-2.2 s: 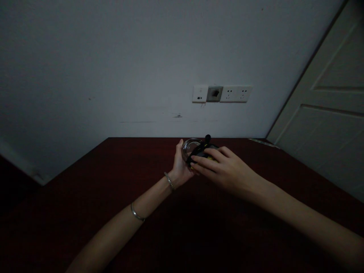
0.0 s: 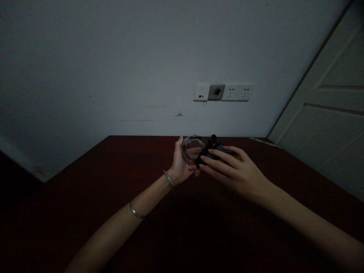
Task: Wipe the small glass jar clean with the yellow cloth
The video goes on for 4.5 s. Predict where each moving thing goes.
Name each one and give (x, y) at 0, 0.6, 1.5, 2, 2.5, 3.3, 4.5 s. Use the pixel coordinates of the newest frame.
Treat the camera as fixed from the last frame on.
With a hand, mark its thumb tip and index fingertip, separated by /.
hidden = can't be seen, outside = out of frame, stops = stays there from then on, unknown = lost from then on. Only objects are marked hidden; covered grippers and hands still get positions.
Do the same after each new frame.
small clear glass jar: (194, 149) (196, 154) (192, 152) (195, 150) (199, 160) (197, 150) (190, 148)
yellow and dark gray cloth: (214, 153) (206, 147) (218, 145) (213, 152) (213, 143) (212, 153) (210, 149)
left hand: (179, 138)/(204, 149) (190, 143)/(211, 151) (177, 138)/(206, 153) (181, 137)/(207, 146) (187, 143)/(210, 159) (185, 139)/(206, 148) (177, 138)/(196, 148)
right hand: (213, 171)/(202, 168) (206, 167)/(194, 163) (222, 163)/(208, 155) (209, 172)/(196, 170) (215, 161)/(200, 153) (208, 172)/(194, 165) (213, 165)/(197, 155)

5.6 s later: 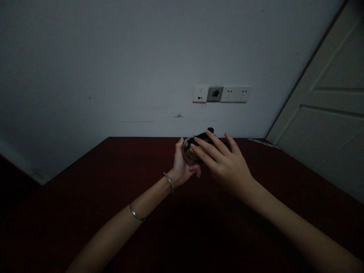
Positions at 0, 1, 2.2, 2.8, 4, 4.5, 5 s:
small clear glass jar: (193, 152) (189, 145) (191, 149) (192, 149) (193, 146) (194, 144) (191, 148)
yellow and dark gray cloth: (205, 143) (207, 148) (211, 145) (211, 146) (205, 152) (204, 152) (211, 147)
left hand: (181, 139)/(199, 152) (175, 134)/(197, 142) (179, 138)/(201, 149) (179, 138)/(201, 149) (179, 136)/(200, 146) (179, 134)/(201, 142) (180, 137)/(198, 150)
right hand: (204, 159)/(193, 148) (207, 162)/(193, 152) (214, 161)/(199, 149) (213, 161)/(199, 148) (207, 164)/(193, 154) (205, 169)/(193, 158) (215, 162)/(200, 150)

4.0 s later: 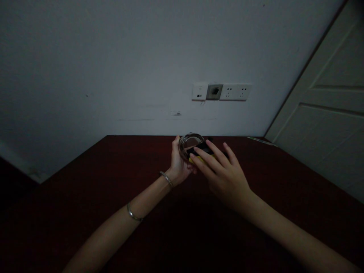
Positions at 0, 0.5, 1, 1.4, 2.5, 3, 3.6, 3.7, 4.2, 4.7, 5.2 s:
yellow and dark gray cloth: (203, 154) (203, 154) (209, 149) (204, 149) (202, 152) (205, 154) (208, 152) (204, 155) (211, 150) (210, 148) (206, 151)
left hand: (177, 137)/(198, 147) (178, 135)/(200, 144) (178, 138)/(196, 151) (183, 142)/(197, 156) (184, 138)/(201, 146) (181, 136)/(200, 145) (179, 137)/(200, 149) (182, 136)/(202, 145) (179, 139)/(201, 151) (180, 140)/(198, 154) (178, 135)/(201, 146)
right hand: (205, 167)/(191, 156) (204, 171)/(191, 160) (213, 164)/(198, 152) (202, 164)/(191, 152) (203, 169)/(189, 158) (209, 171)/(192, 159) (213, 169)/(196, 155) (209, 173)/(192, 160) (219, 167)/(201, 153) (213, 164)/(198, 149) (213, 169)/(196, 155)

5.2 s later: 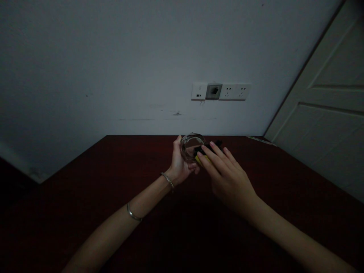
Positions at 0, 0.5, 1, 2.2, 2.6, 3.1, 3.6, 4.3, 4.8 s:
small clear glass jar: (193, 148) (191, 144) (194, 153) (191, 169) (194, 169) (195, 170) (196, 169) (194, 171) (194, 171)
yellow and dark gray cloth: (208, 152) (220, 157) (209, 162) (203, 163) (205, 163) (206, 163) (206, 163) (206, 164) (201, 162)
left hand: (179, 136)/(202, 147) (180, 132)/(200, 144) (200, 162)/(196, 145) (193, 181)/(193, 161) (196, 180)/(195, 162) (198, 181)/(197, 163) (199, 181)/(197, 163) (197, 186)/(193, 156) (192, 187)/(186, 164)
right hand: (215, 170)/(197, 157) (229, 167)/(217, 153) (217, 170)/(206, 158) (204, 167)/(198, 159) (205, 167)/(198, 159) (206, 167)/(200, 159) (206, 167)/(200, 159) (207, 169)/(202, 160) (196, 157)/(194, 154)

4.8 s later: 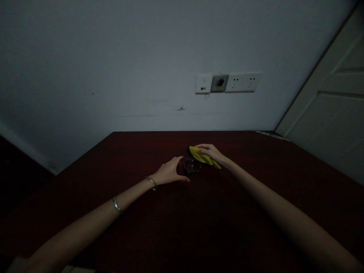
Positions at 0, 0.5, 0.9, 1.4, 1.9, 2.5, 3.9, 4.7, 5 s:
yellow and dark gray cloth: (202, 156) (197, 155) (197, 158) (210, 176) (227, 179) (199, 156) (178, 163) (172, 184) (177, 185)
left hand: (190, 182)/(185, 158) (195, 179)/(187, 162) (195, 179)/(187, 164) (196, 181)/(187, 167) (191, 172)/(181, 151) (198, 153)/(195, 145) (184, 160)/(184, 160) (177, 174)/(175, 170) (182, 177)/(178, 169)
right hand: (196, 150)/(194, 148) (189, 149)/(187, 148) (190, 151)/(188, 149) (206, 167)/(203, 167) (224, 167)/(217, 164) (206, 150)/(201, 144) (196, 180)/(196, 162) (201, 184)/(199, 158) (213, 163)/(212, 160)

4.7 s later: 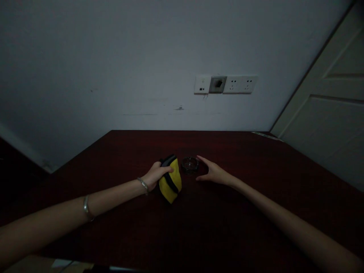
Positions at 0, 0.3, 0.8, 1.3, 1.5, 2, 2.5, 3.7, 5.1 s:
small clear glass jar: (190, 165) (190, 165) (190, 165) (190, 163) (190, 164) (191, 163) (191, 165) (191, 164) (257, 158)
yellow and dark gray cloth: (170, 179) (174, 180) (206, 190) (197, 185) (197, 184) (202, 181) (215, 163) (209, 154) (209, 154)
left hand: (175, 170)/(173, 167) (179, 172)/(176, 165) (180, 162)/(180, 156) (186, 174)/(188, 148) (188, 172)/(188, 148) (188, 172)/(190, 157) (187, 173)/(190, 157) (187, 174)/(185, 158) (262, 168)/(249, 158)
right hand: (197, 180)/(196, 156) (208, 160)/(208, 158) (205, 185)/(203, 182) (197, 181)/(199, 176) (196, 177)/(201, 174) (201, 172)/(207, 172) (214, 155)/(219, 156) (192, 176)/(193, 158) (266, 167)/(260, 152)

